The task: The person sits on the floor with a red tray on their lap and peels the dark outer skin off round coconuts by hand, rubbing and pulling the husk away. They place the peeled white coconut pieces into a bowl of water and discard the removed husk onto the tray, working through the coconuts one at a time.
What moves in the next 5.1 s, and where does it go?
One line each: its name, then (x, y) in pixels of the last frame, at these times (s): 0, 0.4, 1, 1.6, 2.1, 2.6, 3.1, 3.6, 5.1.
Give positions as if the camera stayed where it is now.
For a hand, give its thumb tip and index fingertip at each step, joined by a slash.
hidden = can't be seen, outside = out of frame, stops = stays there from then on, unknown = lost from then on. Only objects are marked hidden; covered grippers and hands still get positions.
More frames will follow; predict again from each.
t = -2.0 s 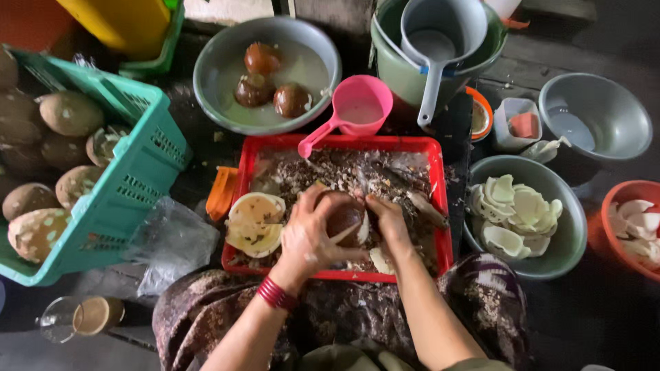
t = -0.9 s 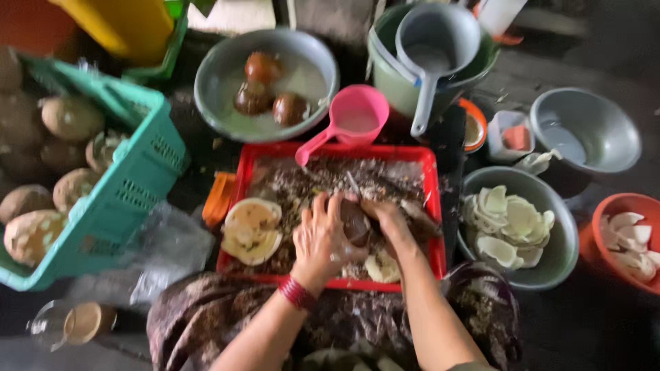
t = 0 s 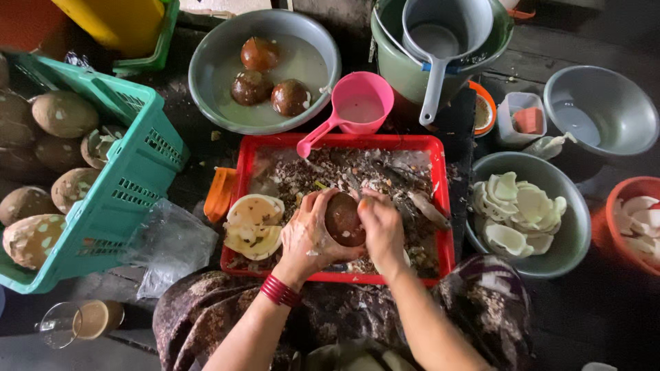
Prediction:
small dark-handled peeler: (355, 195) (356, 195) (358, 196) (342, 205) (350, 198) (357, 191) (369, 210) (353, 203) (331, 218)
left hand: (361, 251)/(337, 191) (363, 251)/(341, 192) (360, 263)/(342, 198) (358, 240)/(339, 187) (358, 237)/(341, 187) (358, 245)/(343, 193) (354, 260)/(337, 193) (351, 243)/(341, 191) (355, 241)/(340, 187)
right hand: (360, 203)/(354, 205) (360, 206)/(356, 206) (360, 204)/(355, 200) (355, 219)/(352, 214) (351, 212)/(349, 204) (359, 200)/(353, 200) (372, 206)/(361, 205) (356, 211)/(354, 204) (353, 217)/(354, 207)

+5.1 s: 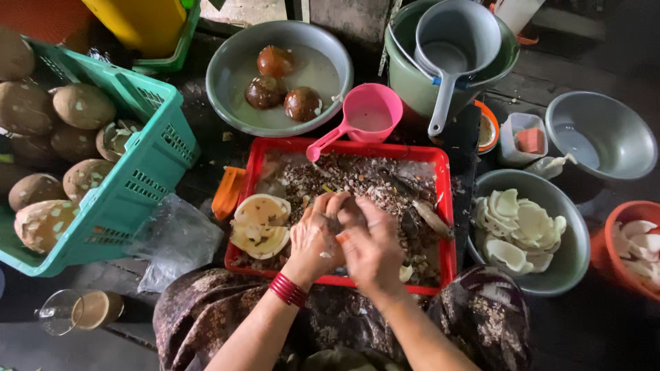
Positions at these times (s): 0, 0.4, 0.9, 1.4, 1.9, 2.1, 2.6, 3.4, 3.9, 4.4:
round coconut with brown skin and white flesh: (339, 224) (343, 224) (352, 229) (349, 226) (343, 222) (354, 225) (355, 233) (345, 225) (353, 226) (351, 228)
small dark-handled peeler: (336, 222) (331, 217) (362, 198) (356, 203) (349, 210) (368, 200) (367, 201) (351, 212) (362, 193) (374, 202)
left hand: (358, 246)/(347, 191) (356, 242)/(351, 193) (357, 256)/(349, 200) (355, 254)/(348, 201) (364, 242)/(351, 193) (364, 253)/(350, 203) (357, 264)/(353, 204) (364, 246)/(347, 202) (365, 256)/(352, 203) (362, 267)/(346, 203)
right hand: (358, 222)/(359, 212) (357, 213)/(357, 202) (367, 211)/(362, 220) (363, 218)/(361, 217) (361, 220)/(360, 211) (368, 203)/(360, 203) (368, 208)/(364, 206) (361, 221)/(361, 218) (365, 209)/(361, 211) (375, 218)/(365, 209)

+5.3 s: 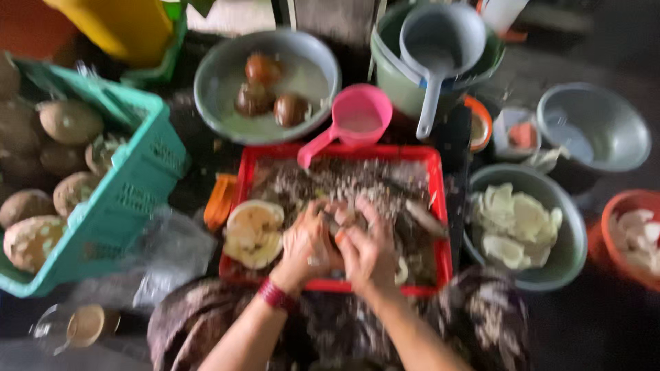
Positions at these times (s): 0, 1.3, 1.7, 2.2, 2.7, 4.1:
small dark-handled peeler: (332, 221) (347, 195) (369, 208) (369, 207) (368, 206) hidden
left hand: (358, 260)/(339, 201) (344, 270)/(338, 205) (350, 266)/(318, 204) (356, 251)/(340, 191) (360, 261)/(325, 214) (353, 250)/(337, 200)
right hand: (354, 220)/(352, 214) (353, 209)/(348, 213) (375, 214)/(364, 217) (359, 221)/(356, 214) (372, 215)/(361, 215) (353, 224)/(353, 217)

